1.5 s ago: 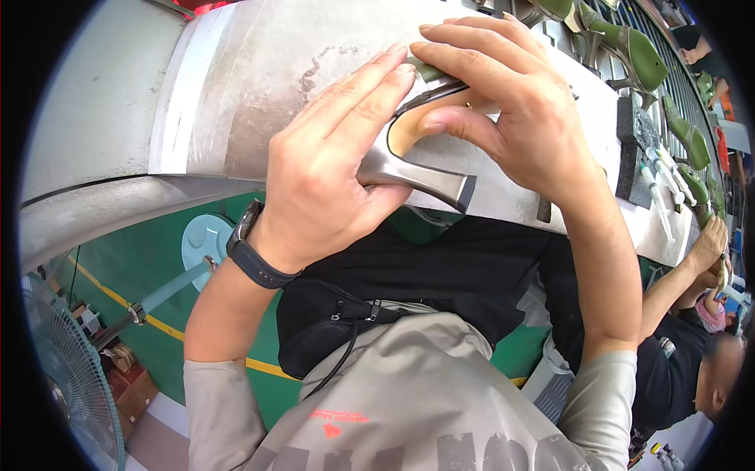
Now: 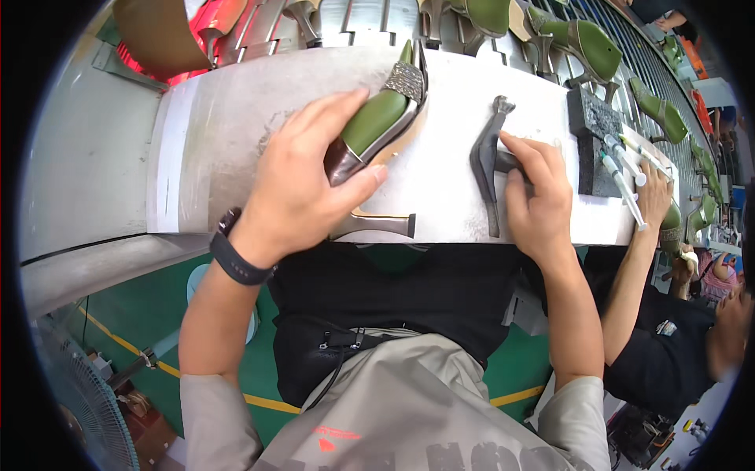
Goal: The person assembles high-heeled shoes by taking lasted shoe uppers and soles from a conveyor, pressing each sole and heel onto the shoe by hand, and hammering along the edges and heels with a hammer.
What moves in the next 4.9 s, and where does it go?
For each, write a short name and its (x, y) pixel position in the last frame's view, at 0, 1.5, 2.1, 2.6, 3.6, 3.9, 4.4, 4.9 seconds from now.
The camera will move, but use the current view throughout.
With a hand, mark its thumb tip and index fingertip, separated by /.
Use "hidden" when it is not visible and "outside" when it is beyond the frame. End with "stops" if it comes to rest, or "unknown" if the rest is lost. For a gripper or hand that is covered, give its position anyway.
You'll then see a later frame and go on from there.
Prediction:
green high-heeled shoe on last: (375, 130) (376, 131) (393, 148) (399, 153) (403, 150) (407, 154) (412, 155) (421, 146)
cobbler's hammer: (487, 159) (428, 255) (482, 243) (491, 233) (521, 121) (541, 155) (532, 143) (533, 113)
left hand: (370, 162)/(360, 88) (362, 123)/(368, 96) (397, 179)/(413, 73) (390, 176)/(418, 85) (402, 191)/(417, 85) (400, 191)/(415, 87) (405, 186)/(413, 89) (409, 182)/(418, 86)
right hand: (512, 169)/(507, 130) (375, 214)/(386, 175) (440, 220)/(466, 180) (439, 202)/(455, 156) (486, 104)/(475, 88) (499, 131)/(488, 106) (491, 126)/(482, 111) (490, 90)/(483, 81)

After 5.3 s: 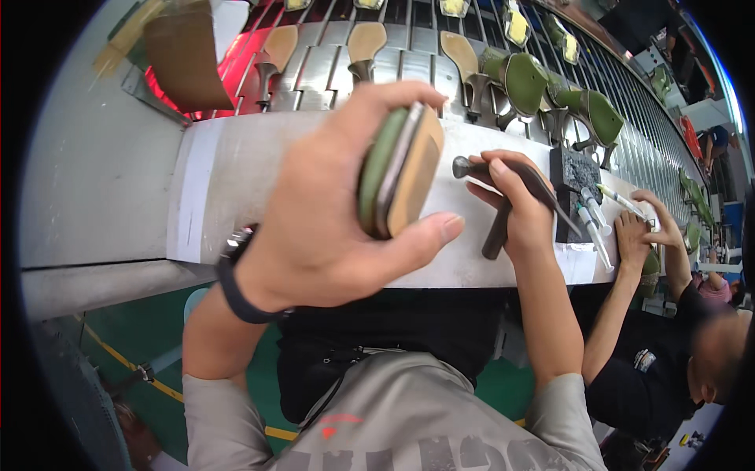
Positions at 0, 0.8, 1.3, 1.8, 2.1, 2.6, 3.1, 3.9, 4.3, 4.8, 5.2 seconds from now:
green high-heeled shoe on last: (399, 167) (332, 255) (329, 225) (329, 231) (333, 232) (339, 229) (327, 227) (324, 227) (322, 227) (325, 223) (334, 223)
cobbler's hammer: (519, 183) (528, 357) (472, 279) (452, 197) (422, 175) (403, 125) (470, 243) (441, 375) (475, 255) (444, 341) (436, 386)
left hand: (428, 214)/(428, 93) (418, 322)/(416, 300) (394, 280)/(362, 258) (399, 285)/(364, 264) (378, 279)/(371, 270) (404, 287)/(377, 267) (403, 281)/(368, 261) (371, 264)/(363, 259) (384, 276)/(366, 254) (374, 265)/(369, 251) (392, 269)/(376, 255)
right hand: (496, 160)/(486, 152) (473, 389)/(475, 332) (435, 288)/(428, 261) (403, 220)/(398, 211) (366, 192)/(367, 188) (343, 176)/(351, 171) (418, 266)/(417, 247) (395, 370)/(398, 341) (424, 258)/(422, 237) (434, 350)/(424, 320) (405, 369)/(402, 342)

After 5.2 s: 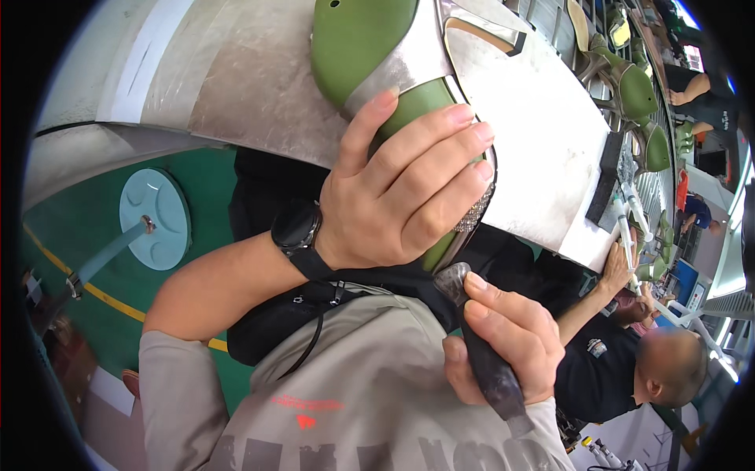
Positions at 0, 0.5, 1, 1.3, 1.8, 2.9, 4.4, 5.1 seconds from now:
green high-heeled shoe on last: (415, 94) (439, 98) outside (462, 277) (423, 318) outside outside outside
cobbler's hammer: (490, 359) (560, 324) (544, 166) stops
tan sole with heel: hidden hidden hidden hidden hidden hidden (644, 30) (468, 130)
left hand: (473, 191)/(482, 167) (473, 185)/(497, 165) (172, 26)/outside (193, 128)/(433, 137) (412, 366)/(447, 227) (427, 116)/(438, 95) (407, 137)/(411, 117) (350, 73)/outside
right hand: (456, 333)/(483, 304) (527, 319)/(553, 269) (556, 220)/(581, 179) (549, 263)/(445, 231) (451, 329)/(439, 295) outside (636, 41)/(653, 50) (485, 113)/(421, 109)

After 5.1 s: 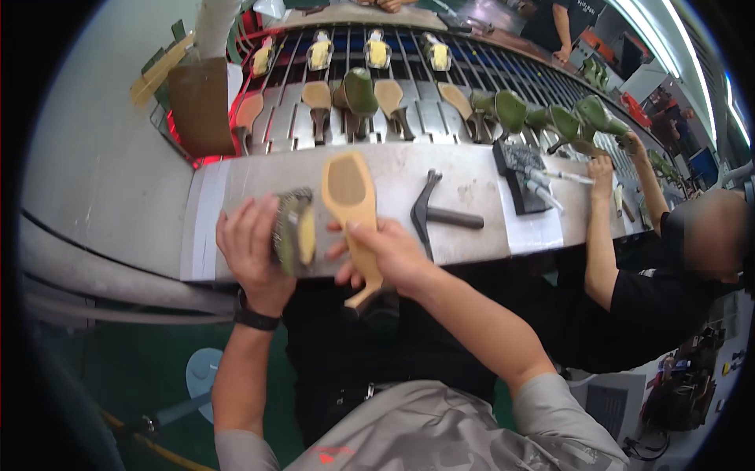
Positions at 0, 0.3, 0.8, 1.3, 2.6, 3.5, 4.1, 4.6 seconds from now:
green lasted shoe upper: (295, 231) (261, 215) (275, 237) (280, 237) (377, 206) (354, 245) (387, 230) (335, 268)
tan sole with heel: (356, 224) (431, 175) (386, 180) (384, 171) (425, 279) (411, 271) (405, 286) (393, 313)
left hand: (297, 227)/(274, 198) (236, 219)/(242, 196) (228, 229)/(257, 199) (228, 221)/(266, 193) (388, 213)/(392, 171) (413, 289)/(407, 202) (352, 227)/(405, 215) (384, 253)/(354, 245)
right hand: (355, 212)/(338, 229) (421, 169)/(410, 183) (417, 147)/(404, 155) (392, 193)/(398, 186) (431, 287)/(407, 292) (422, 289)/(400, 300) (414, 301)/(398, 317) (377, 335)/(382, 341)

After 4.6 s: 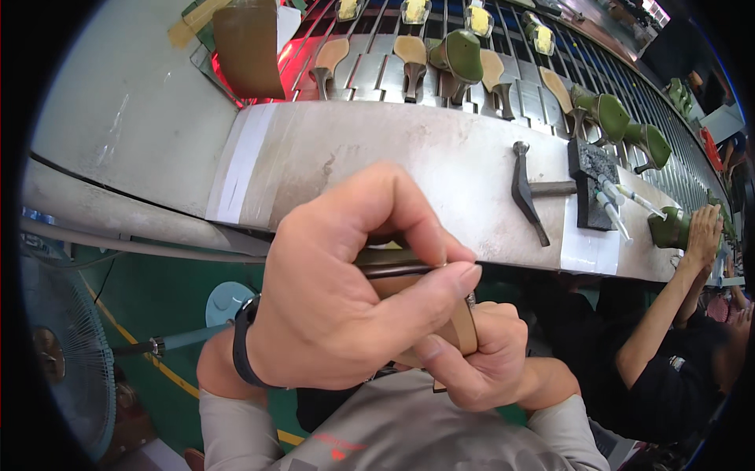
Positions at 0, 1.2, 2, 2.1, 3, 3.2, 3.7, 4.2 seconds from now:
green lasted shoe upper: (389, 261) (434, 158) (374, 238) (374, 238) (477, 192) (439, 221) (409, 222) (386, 200)
tan sole with heel: (442, 324) (485, 166) (340, 287) (340, 287) (464, 221) (417, 242) (440, 266) (406, 234)
left hand: (455, 258)/(420, 239) (488, 170)/(472, 107) (362, 345)/(348, 211) (364, 346)/(351, 211) (351, 166)/(400, 177) (327, 118)/(401, 144) (365, 148)/(426, 172) (339, 166)/(421, 183)
right hand: (414, 336)/(418, 341) (491, 193)/(469, 200) (385, 287)/(402, 275) (386, 288)/(403, 276) (562, 198)/(548, 178) (485, 283)/(493, 250) (468, 302)/(468, 248) (433, 256)/(400, 250)

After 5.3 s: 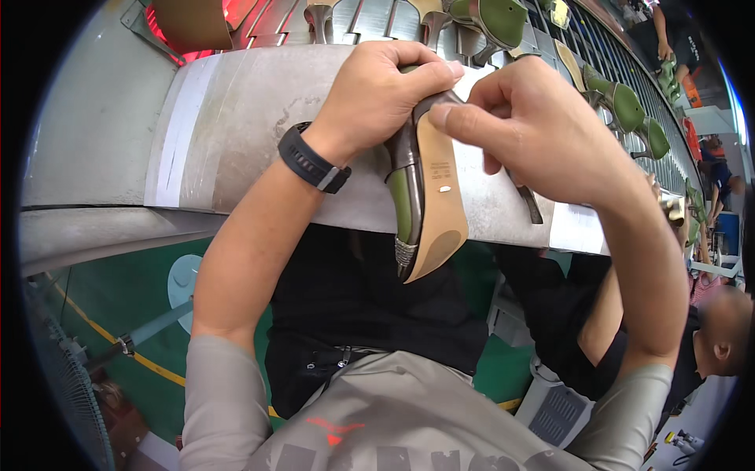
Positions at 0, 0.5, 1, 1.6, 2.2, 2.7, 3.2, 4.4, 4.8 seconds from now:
green lasted shoe upper: (403, 183) (414, 178) (408, 183) (421, 186) (417, 188) (387, 152) (384, 160) (364, 119) (367, 112)
tan sole with heel: (439, 183) (451, 176) (446, 177) (457, 185) (453, 183) (397, 196) (395, 199) (411, 105) (408, 96)
left hand: (447, 61)/(450, 76) (455, 53)/(455, 84) (451, 61)/(449, 83) (471, 60)/(460, 77) (462, 51)/(459, 77) (376, 236)/(347, 187) (393, 194)/(382, 167) (379, 72)/(388, 88) (388, 71)/(381, 85)
right hand: (456, 106)/(496, 143) (444, 98)/(492, 121) (418, 134)/(452, 159) (427, 145)/(469, 156) (415, 149)/(440, 125) (419, 177)/(427, 114) (410, 187)/(428, 175) (530, 131)/(468, 189) (456, 101)/(442, 170)

